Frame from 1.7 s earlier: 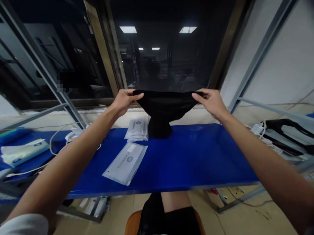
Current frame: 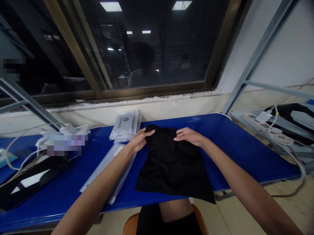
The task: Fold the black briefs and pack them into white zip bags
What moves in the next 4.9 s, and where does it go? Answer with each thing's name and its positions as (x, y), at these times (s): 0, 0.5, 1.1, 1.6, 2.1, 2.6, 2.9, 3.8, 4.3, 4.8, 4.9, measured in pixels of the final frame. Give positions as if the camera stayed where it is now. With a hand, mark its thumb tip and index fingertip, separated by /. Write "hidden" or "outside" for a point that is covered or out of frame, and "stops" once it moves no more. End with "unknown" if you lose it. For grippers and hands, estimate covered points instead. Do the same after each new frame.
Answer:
black briefs: (173, 163) (176, 152) (182, 146) (177, 152) (177, 155) (178, 160) (172, 156) (173, 156) (174, 161) (173, 170) (172, 166)
left hand: (158, 132)/(155, 131) (149, 134)/(147, 137) (165, 148)/(170, 140) (163, 145)/(165, 145) (154, 140)/(157, 130) (155, 148)/(155, 144) (150, 144)/(149, 140) (151, 175)/(160, 171) (147, 170)/(159, 163) (144, 154)/(149, 152) (147, 151)/(152, 151)
right hand: (173, 138)/(176, 134) (180, 129)/(181, 131) (188, 131)/(179, 131) (170, 150)/(167, 132) (182, 134)/(180, 130) (179, 128)/(179, 127) (181, 132)/(181, 129) (195, 155)/(195, 157) (212, 189)/(193, 183) (204, 152)/(201, 155) (198, 150)/(195, 153)

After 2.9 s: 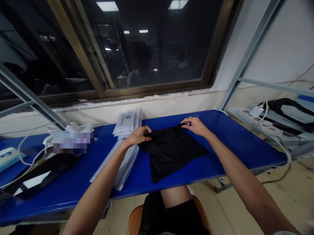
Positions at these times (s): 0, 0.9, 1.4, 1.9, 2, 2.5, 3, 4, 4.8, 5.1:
black briefs: (173, 150) (174, 149) (175, 154) (175, 162) (174, 159) (175, 156) (176, 156) (172, 160) stops
left hand: (152, 138)/(151, 135) (155, 165)/(163, 161) (151, 161)/(161, 155) (147, 145)/(152, 144) (150, 144)/(155, 144) (163, 145)/(166, 143) (160, 148)/(164, 144) (145, 162)/(149, 159) (156, 151)/(159, 145) (148, 150)/(144, 151)
right hand: (181, 126)/(180, 124) (194, 147)/(193, 149) (209, 175)/(193, 171) (202, 142)/(199, 146) (196, 142)/(194, 145) (190, 146)/(188, 144) (198, 146)/(196, 146) (208, 158)/(203, 158) (191, 149)/(193, 149) (192, 146)/(193, 154)

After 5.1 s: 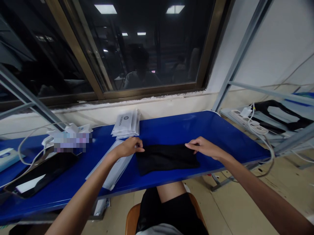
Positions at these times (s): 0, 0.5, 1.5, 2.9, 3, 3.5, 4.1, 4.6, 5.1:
black briefs: (167, 158) (167, 158) (172, 122) (169, 155) (165, 151) (166, 150) (160, 153) (159, 166) (161, 173)
left hand: (144, 149)/(141, 149) (160, 149)/(162, 145) (157, 127)/(162, 125) (168, 171)/(169, 163) (170, 169)/(169, 167) (163, 160)/(157, 148) (154, 165)/(156, 158) (141, 158)/(147, 155) (150, 154)/(148, 146)
right hand: (185, 144)/(187, 151) (183, 143)/(182, 143) (188, 137)/(186, 135) (189, 170)/(177, 169) (179, 154)/(172, 154) (153, 140)/(155, 139) (154, 157)/(146, 154) (161, 152)/(156, 149) (156, 165)/(155, 153)

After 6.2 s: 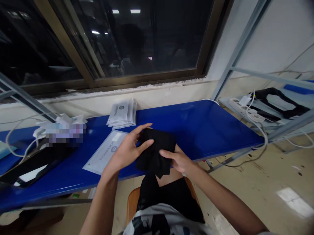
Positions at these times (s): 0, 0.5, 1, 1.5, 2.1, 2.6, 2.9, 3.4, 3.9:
black briefs: (157, 151) (165, 146) (158, 152) (165, 145) (164, 147) (166, 150) (164, 150) (169, 155) (162, 153)
white zip bag with logo: (106, 153) (111, 149) (135, 138) (136, 146) (143, 127) (139, 132) (139, 132) (135, 131) (144, 128)
left hand: (149, 139)/(148, 125) (121, 149)/(122, 148) (138, 159)/(142, 140) (154, 165)/(155, 146) (138, 141)/(133, 130) (161, 151)/(152, 133) (158, 155)/(156, 137) (139, 140)/(142, 139) (139, 143)/(143, 133)
right hand: (165, 149)/(155, 142) (166, 142)/(164, 136) (155, 149)/(156, 147) (157, 138)/(159, 135) (163, 141)/(162, 136) (167, 142)/(164, 138) (167, 145)/(163, 140) (172, 146)/(173, 144) (159, 144)/(158, 141)

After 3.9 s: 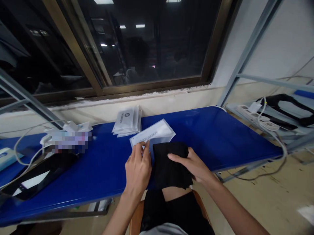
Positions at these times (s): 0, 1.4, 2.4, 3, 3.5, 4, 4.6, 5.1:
black briefs: (172, 165) (176, 160) (158, 155) (152, 140) (137, 158) hidden hidden hidden
white zip bag with logo: (153, 137) (156, 162) (146, 160) (139, 149) (144, 159) (163, 153) (160, 132) (122, 115)
left hand: (147, 153)/(150, 142) (159, 171)/(153, 162) (146, 168)/(142, 160) (143, 157)/(140, 150) (170, 162)/(176, 153) (160, 154)/(165, 153) (146, 141)/(145, 137) (125, 106)/(121, 107)
right hand: (169, 155)/(167, 151) (161, 171)/(160, 147) (159, 165)/(154, 151) (169, 161)/(167, 140) (171, 155)/(171, 152) (185, 153)/(186, 156) (186, 136)/(188, 139) (172, 152)/(170, 157)

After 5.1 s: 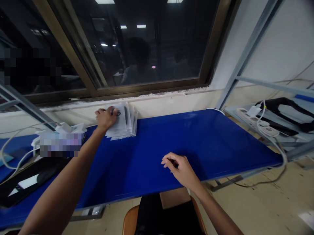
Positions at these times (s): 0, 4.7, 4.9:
white zip bag with logo: (116, 117) (124, 120) (124, 121)
left hand: (118, 108)/(115, 109) (111, 120)/(122, 122) (111, 120)/(122, 122)
right hand: (164, 159)/(163, 163) (133, 135)/(133, 126) (132, 137)/(133, 126)

